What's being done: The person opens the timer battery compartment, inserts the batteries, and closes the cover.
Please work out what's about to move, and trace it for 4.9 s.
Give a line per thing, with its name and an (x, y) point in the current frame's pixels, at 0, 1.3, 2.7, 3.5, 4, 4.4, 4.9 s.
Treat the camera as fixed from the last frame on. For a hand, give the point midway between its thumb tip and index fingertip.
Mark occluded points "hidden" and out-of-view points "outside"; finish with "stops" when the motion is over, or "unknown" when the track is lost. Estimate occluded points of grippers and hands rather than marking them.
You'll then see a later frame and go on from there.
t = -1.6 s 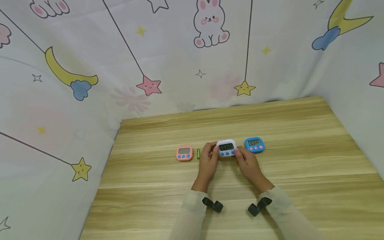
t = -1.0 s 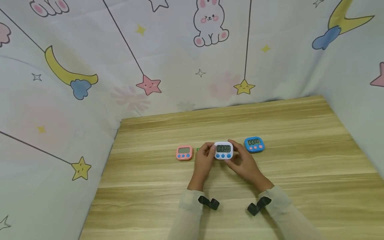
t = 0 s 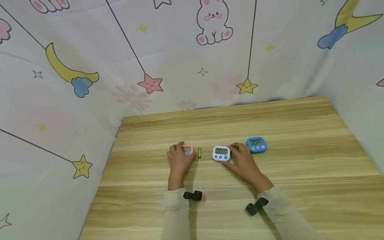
pink digital timer: (187, 151) (230, 154) (209, 144) (190, 140) (187, 140) (187, 140) (200, 144)
green battery: (200, 153) (200, 153) (200, 153) (200, 153) (200, 153) (204, 152) (209, 152)
pink battery cover: hidden (236, 154) (225, 172) (217, 180) stops
left hand: (186, 146) (223, 146) (201, 139) (182, 136) (178, 136) (179, 136) (192, 138)
right hand: (221, 154) (229, 147) (220, 164) (210, 170) (194, 153) (195, 154) (205, 151)

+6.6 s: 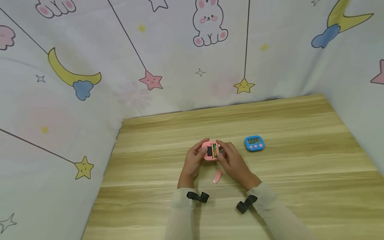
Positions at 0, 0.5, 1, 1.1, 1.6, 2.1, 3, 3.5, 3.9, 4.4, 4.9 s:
green battery: (215, 151) (209, 144) (209, 144) (209, 144) (213, 146) (216, 148) hidden hidden hidden hidden hidden
pink battery cover: (218, 177) (218, 174) (218, 174) (218, 174) (218, 166) (220, 154) (218, 150) (218, 149) (217, 149) (217, 149) (215, 147)
right hand: (213, 147) (212, 172) (214, 174) (213, 173) (214, 162) (218, 153) (216, 146) (215, 146) (215, 145) (216, 146) (210, 149)

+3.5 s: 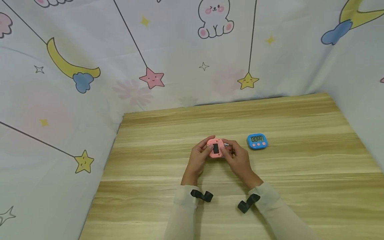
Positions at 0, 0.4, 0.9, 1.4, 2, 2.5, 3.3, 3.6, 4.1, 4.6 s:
pink digital timer: (216, 148) (215, 148) (215, 147) (212, 146) (217, 142) (206, 139) (218, 143) (210, 142) (205, 141) (206, 143)
left hand: (210, 140) (210, 139) (209, 139) (207, 137) (206, 137) (196, 136) (207, 140) (198, 138) (194, 141) (190, 140)

